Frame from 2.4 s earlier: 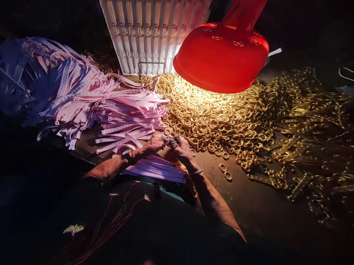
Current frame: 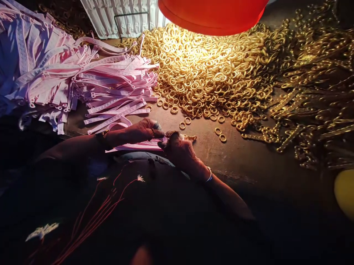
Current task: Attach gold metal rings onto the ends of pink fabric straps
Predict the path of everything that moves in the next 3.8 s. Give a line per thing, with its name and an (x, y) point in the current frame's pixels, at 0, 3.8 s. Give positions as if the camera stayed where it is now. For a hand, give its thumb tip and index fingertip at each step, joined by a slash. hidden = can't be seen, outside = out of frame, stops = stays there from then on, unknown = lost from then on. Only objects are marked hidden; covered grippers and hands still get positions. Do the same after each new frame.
left hand: (167, 136)/(158, 138) (154, 106)/(151, 105)
right hand: (159, 142)/(166, 141) (179, 72)/(178, 73)

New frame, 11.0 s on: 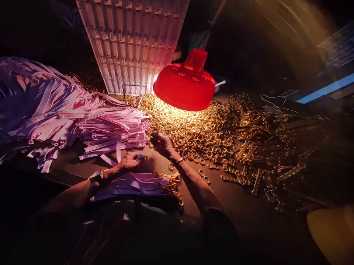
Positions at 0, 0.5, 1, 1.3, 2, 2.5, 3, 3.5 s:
pink fabric strap: (120, 143) (119, 155) (116, 153) (116, 154) (117, 156) (114, 152) (113, 156) (115, 158)
gold metal ring clasp: hidden hidden (164, 124) (153, 143) (152, 147) (151, 148) (153, 150) (154, 151)
right hand: (151, 139)/(150, 137) (167, 116)/(164, 113) (162, 125)/(161, 126) (154, 149)/(150, 145) (151, 148)/(151, 154) (150, 154)/(150, 155) unknown

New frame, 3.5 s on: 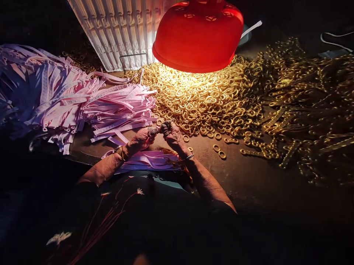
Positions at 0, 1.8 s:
pink fabric strap: (123, 139) (127, 149)
gold metal ring clasp: (161, 129) (165, 163)
left hand: (161, 129)/(155, 132) (162, 166)/(153, 166)
right hand: (162, 123)/(163, 129) (152, 168)/(156, 169)

